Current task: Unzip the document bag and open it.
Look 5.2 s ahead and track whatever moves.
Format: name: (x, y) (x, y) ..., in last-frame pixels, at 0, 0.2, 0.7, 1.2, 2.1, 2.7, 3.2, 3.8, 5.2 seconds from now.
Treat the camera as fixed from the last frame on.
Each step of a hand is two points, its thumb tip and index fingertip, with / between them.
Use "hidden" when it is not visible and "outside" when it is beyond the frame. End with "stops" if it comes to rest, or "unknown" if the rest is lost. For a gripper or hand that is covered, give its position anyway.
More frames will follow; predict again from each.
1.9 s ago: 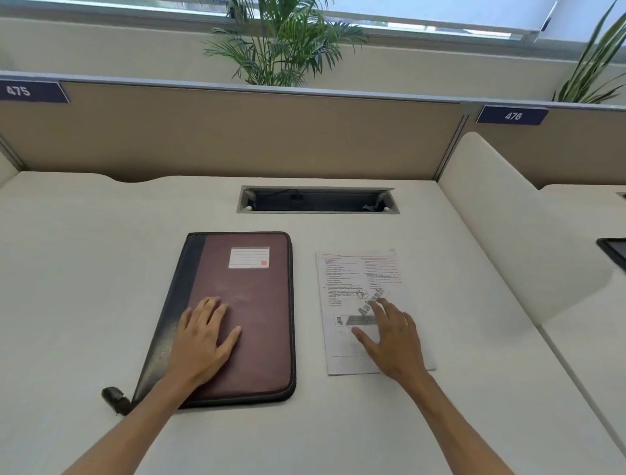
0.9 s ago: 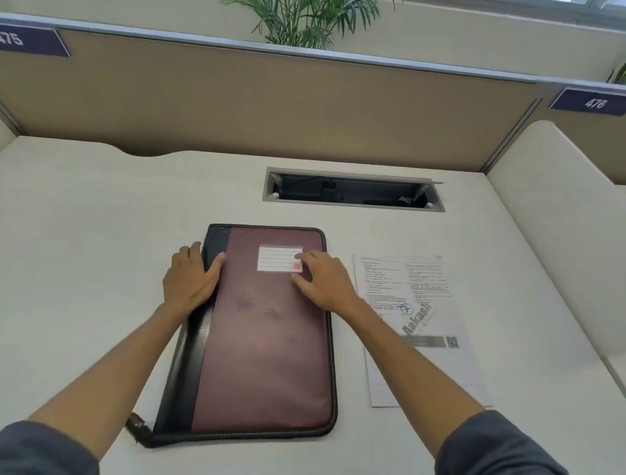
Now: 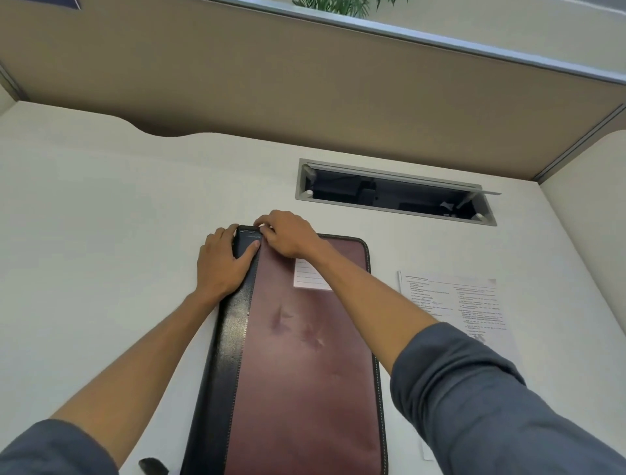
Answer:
left hand: (255, 241)/(239, 228) (258, 240)/(233, 223) (245, 233)/(243, 221) (243, 235)/(243, 228) (242, 236)/(241, 229) (244, 237)/(243, 230) (328, 238)/(316, 240) (345, 241)/(351, 242) (348, 302)/(372, 292)
right hand: (265, 225)/(258, 224) (258, 223)/(242, 222) (259, 223)/(251, 225) (277, 214)/(282, 221) (362, 235)/(359, 236) (382, 260)/(381, 266) (378, 256)/(374, 257) (380, 283)/(375, 287) (399, 426)/(392, 431)

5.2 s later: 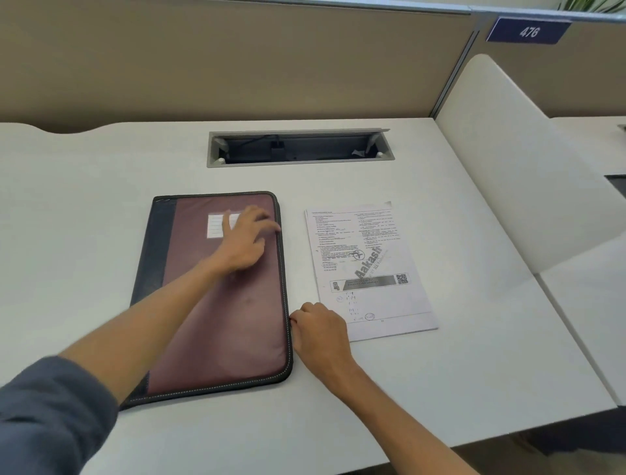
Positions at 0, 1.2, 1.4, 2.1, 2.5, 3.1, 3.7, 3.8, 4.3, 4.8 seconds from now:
maroon and black zippered document bag: (211, 292) (218, 287) (218, 287) (217, 289) (212, 286) (204, 288) (194, 306) (185, 309) (124, 322) (118, 318)
left hand: (255, 240)/(276, 229) (282, 300)/(292, 303) (294, 329)/(295, 334) (292, 326)/(298, 330) (283, 318)/(286, 322) (266, 316)/(271, 318) (202, 261)/(205, 273) (184, 245)/(183, 243) (5, 242)/(24, 199) outside
right hand: (301, 322)/(298, 329) (303, 387)/(304, 398) (301, 372)/(304, 383) (214, 410)/(221, 429) (151, 436)/(159, 449) (115, 444)/(150, 429) (160, 369)/(177, 336) (138, 376)/(165, 329) (84, 404)/(126, 324) (204, 374)/(220, 323)

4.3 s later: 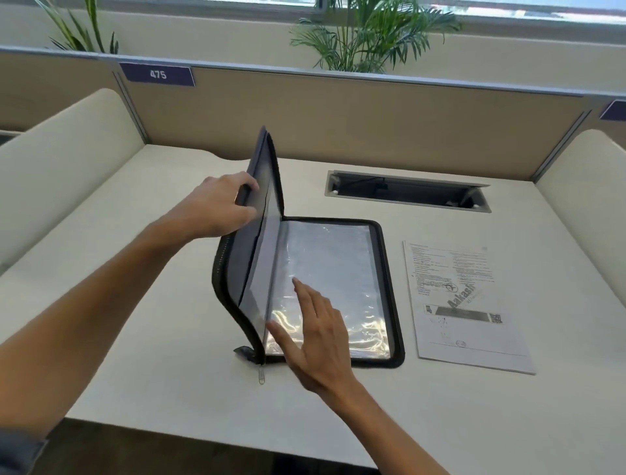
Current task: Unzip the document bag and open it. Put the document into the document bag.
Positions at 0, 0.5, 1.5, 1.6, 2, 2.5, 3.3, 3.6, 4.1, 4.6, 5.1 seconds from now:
maroon and black zippered document bag: (289, 279) (268, 283) (274, 287) stops
printed white paper document: (462, 301) (462, 301) (462, 301) (462, 301) (462, 301) (462, 301) (462, 301) (463, 302) (476, 277) (451, 242) (417, 245)
left hand: (249, 208)/(260, 186) (172, 228)/(170, 206) (207, 285)/(190, 272) (221, 284)/(210, 272) (333, 291)/(324, 277) (421, 312)/(409, 288) (431, 328)/(420, 304) (431, 327)/(420, 304) (436, 281)/(411, 265) (412, 239)/(418, 234) (383, 236)/(387, 233)
right hand: (271, 319)/(294, 278) (317, 345)/(331, 311) (339, 329)/(345, 308) (350, 319)/(354, 303) (425, 303)/(432, 292) (492, 314)/(521, 310) (482, 317)/(522, 313) (503, 306)/(510, 303) (518, 298)/(513, 286) (497, 261)/(493, 251) (478, 213)/(473, 205)

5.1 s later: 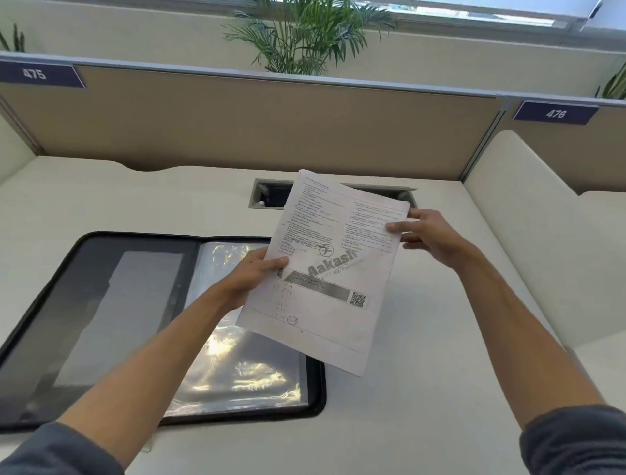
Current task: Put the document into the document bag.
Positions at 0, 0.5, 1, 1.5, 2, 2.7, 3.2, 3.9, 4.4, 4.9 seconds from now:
printed white paper document: (327, 266) (308, 243) (330, 235) (337, 229) (332, 205) (299, 151) (275, 149) (262, 176) (258, 184) (255, 183)
left hand: (289, 259)/(297, 255) (274, 243)/(280, 238) (246, 248)/(246, 241) (256, 261)/(246, 249) (254, 259)/(240, 245) (258, 249)/(259, 251) (257, 246)/(260, 250) (254, 244)/(258, 243) (224, 237)/(226, 240) (216, 235)/(221, 239)
right hand: (387, 228)/(384, 219) (345, 242)/(340, 234) (361, 239)/(357, 230) (366, 233)/(363, 226) (358, 215)/(356, 207) (317, 175)/(317, 171) (292, 174)/(293, 170) (286, 186)/(286, 181) (284, 190)/(282, 186) (282, 191)/(279, 187)

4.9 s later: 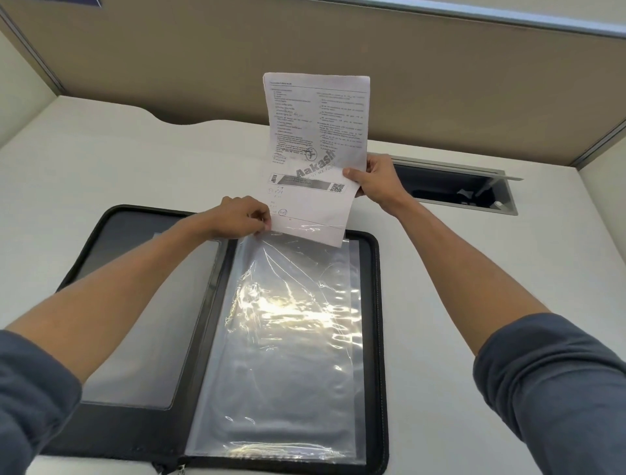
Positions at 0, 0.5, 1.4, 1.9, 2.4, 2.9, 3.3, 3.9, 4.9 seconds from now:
printed white paper document: (313, 159) (312, 154) (298, 219) (294, 235) (293, 254) (290, 270) (286, 289) (280, 321) (283, 334)
left hand: (261, 225)/(267, 231) (268, 227)/(269, 232) (272, 228)/(277, 222) (258, 195)/(250, 174) (259, 200)/(258, 167) (255, 197)/(263, 188) (256, 211)/(266, 206) (256, 237)/(257, 234) (261, 270)/(244, 237)
right hand: (347, 172)/(343, 165) (345, 168)/(341, 160) (329, 221)/(322, 206) (329, 224)/(324, 214) (345, 202)/(350, 177) (340, 210)/(340, 191) (350, 217)/(338, 213) (334, 237)/(331, 237) (311, 282)/(329, 249)

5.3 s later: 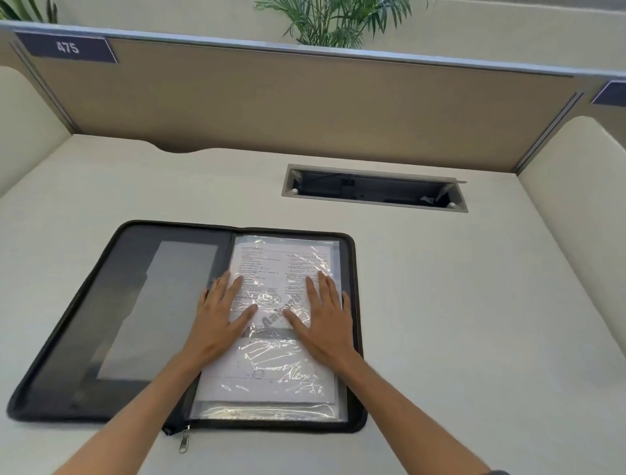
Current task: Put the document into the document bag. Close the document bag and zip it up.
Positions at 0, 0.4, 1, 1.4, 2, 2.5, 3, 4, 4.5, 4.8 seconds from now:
maroon and black zippered document bag: (209, 321) (243, 318) (275, 315) (278, 315) (274, 320) (327, 345) (356, 319) (357, 327) stops
printed white paper document: (276, 318) (311, 324) (352, 345) (352, 345) (352, 345) (352, 345) (352, 345) hidden hidden hidden
left hand: (253, 305)/(240, 275) (287, 305)/(272, 274) (228, 292)/(207, 271) (162, 291)/(143, 305) (131, 250)/(146, 244) (273, 284)/(289, 276) (303, 354)/(310, 353) (257, 431)/(260, 424) (252, 428)/(255, 420) (252, 429)/(257, 434)
right hand: (288, 308)/(311, 274) (323, 310)/(342, 278) (354, 306)/(373, 274) (340, 323)/(351, 292) (300, 320)/(306, 284) (277, 346)/(294, 274) (425, 369)/(431, 327) (368, 418)/(372, 397) (268, 445)/(276, 432) (253, 435)/(265, 433)

